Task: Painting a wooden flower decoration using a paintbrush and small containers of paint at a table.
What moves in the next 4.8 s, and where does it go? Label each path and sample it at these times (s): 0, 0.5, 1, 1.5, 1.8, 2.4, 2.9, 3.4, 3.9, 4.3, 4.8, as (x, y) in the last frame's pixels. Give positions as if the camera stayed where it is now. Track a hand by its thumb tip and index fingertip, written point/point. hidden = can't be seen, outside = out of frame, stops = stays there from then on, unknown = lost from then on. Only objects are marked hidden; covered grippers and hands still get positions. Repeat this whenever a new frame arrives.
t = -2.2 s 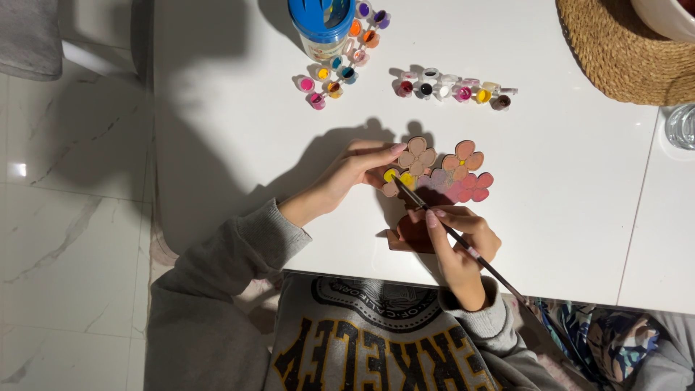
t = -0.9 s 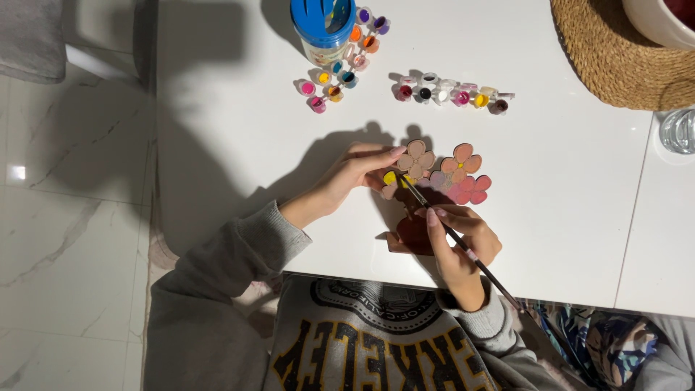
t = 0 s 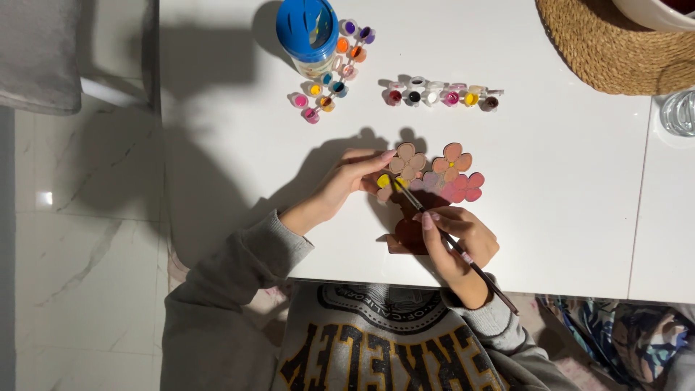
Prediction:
long dark-handled paintbrush: (453, 243) (449, 250) (448, 250) (445, 251) (446, 251) (448, 254) (446, 253) (441, 252) (441, 250) (448, 252) (448, 253)
right hand: (422, 217)/(433, 223) (420, 217)/(425, 225) (419, 218)/(424, 228) (416, 217)/(422, 226) (417, 218)/(421, 228) (418, 221)/(421, 229) (418, 220)/(422, 228) (412, 219)/(416, 228) (411, 218)/(416, 226) (420, 219)/(425, 227) (419, 221)/(423, 227)

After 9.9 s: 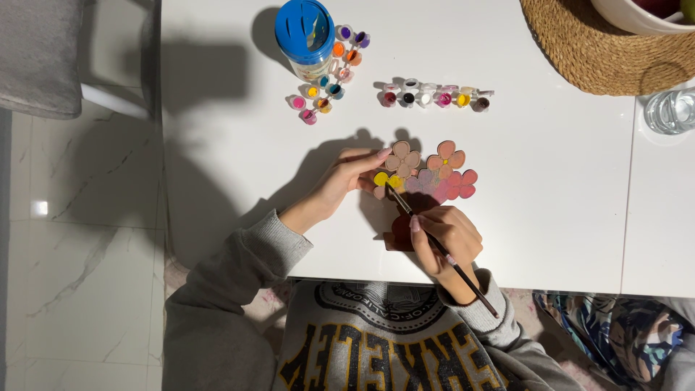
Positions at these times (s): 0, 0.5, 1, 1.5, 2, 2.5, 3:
long dark-handled paintbrush: (441, 249) (485, 225) (472, 233) (454, 240) (456, 241) (458, 246) (458, 250)
right hand: (412, 218)/(418, 225) (459, 202)/(473, 204) (434, 207)/(448, 216) (414, 207)/(426, 214) (418, 209)/(428, 214) stops

